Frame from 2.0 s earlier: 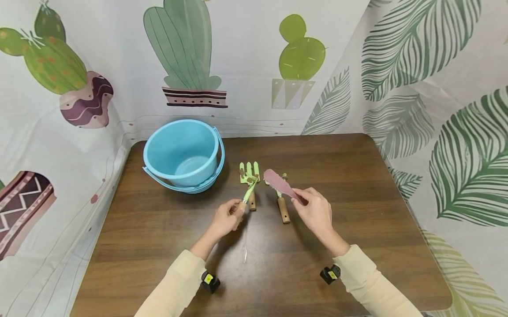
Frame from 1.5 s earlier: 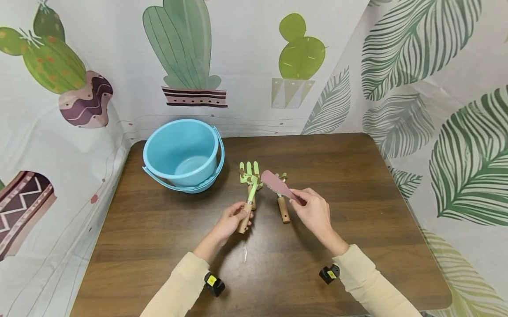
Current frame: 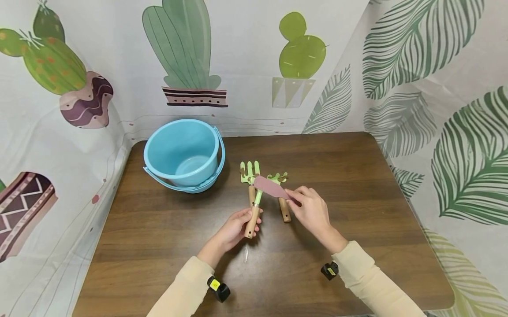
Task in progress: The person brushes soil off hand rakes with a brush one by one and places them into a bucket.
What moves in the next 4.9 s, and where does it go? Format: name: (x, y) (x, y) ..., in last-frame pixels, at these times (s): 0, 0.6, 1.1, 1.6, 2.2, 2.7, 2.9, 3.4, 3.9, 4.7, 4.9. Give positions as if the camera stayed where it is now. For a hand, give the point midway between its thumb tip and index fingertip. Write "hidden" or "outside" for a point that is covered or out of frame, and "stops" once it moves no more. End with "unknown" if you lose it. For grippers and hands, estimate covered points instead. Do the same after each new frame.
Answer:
pink brush: (276, 190) (283, 190) (288, 188) (279, 189) (278, 190) (283, 188) (284, 188) (287, 187) (278, 192) stops
left hand: (259, 212) (258, 213) (255, 212) (256, 213) (257, 212) (254, 212) (253, 212) (250, 213) stops
right hand: (289, 196) (296, 196) (300, 195) (291, 195) (291, 196) (295, 194) (296, 194) (298, 195) (289, 198) (293, 197) (294, 197)

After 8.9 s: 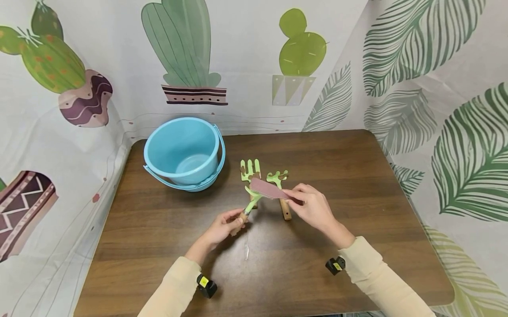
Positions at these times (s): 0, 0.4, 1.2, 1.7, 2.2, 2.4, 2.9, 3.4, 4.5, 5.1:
pink brush: (275, 191) (278, 193) (283, 192) (286, 191) (287, 187) (284, 188) (281, 190) (287, 189) (293, 189) (293, 190)
green hand rake with wooden handle: (248, 208) (248, 209) (248, 208) (246, 207) (245, 205) (246, 205) (246, 206) (246, 204) (243, 203) (235, 197)
left hand: (247, 215) (245, 217) (245, 217) (243, 216) (243, 214) (243, 214) (244, 215) (244, 214) (241, 211) (233, 203)
right hand: (287, 197) (291, 198) (296, 197) (299, 198) (299, 194) (296, 194) (293, 195) (299, 195) (305, 195) (306, 197)

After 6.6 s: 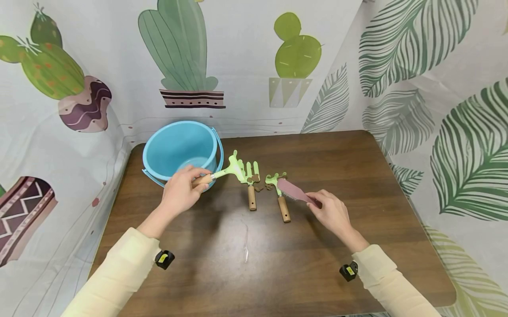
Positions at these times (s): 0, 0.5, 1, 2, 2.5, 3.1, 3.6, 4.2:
green hand rake with wooden handle: (217, 175) (202, 161) (191, 152) (179, 147) (180, 149) (181, 158) (182, 166) (183, 170)
left hand: (211, 180) (196, 167) (183, 157) (171, 151) (174, 149) (177, 155) (179, 162) (179, 167)
right hand: (309, 201) (312, 201) (312, 202) (311, 204) (312, 204) (312, 206) (313, 207) (316, 209)

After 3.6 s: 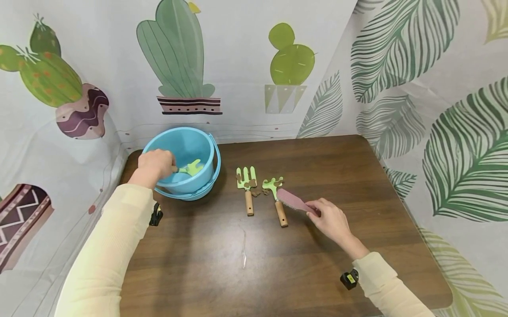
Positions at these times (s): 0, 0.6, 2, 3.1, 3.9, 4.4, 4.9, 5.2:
left hand: (176, 167) (176, 172) (186, 163) (220, 175) (236, 186) (241, 188) (243, 193) (246, 198)

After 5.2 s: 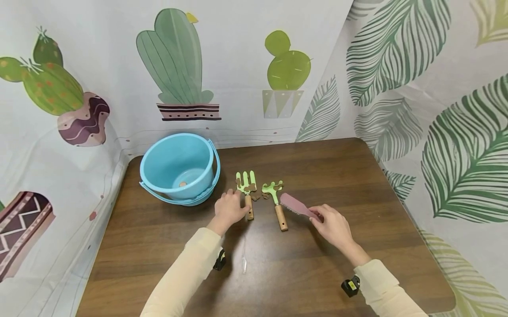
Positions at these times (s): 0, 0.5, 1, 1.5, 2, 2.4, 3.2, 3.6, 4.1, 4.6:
green hand fork with wooden handle: (248, 195) (248, 195) (247, 194) (245, 193) (239, 194) (235, 193) (231, 196) (231, 198) (228, 199) (229, 202)
left hand: (246, 201) (247, 202) (250, 204) (248, 206) (238, 204) (234, 201) (228, 203) (228, 203) (223, 205) (223, 206)

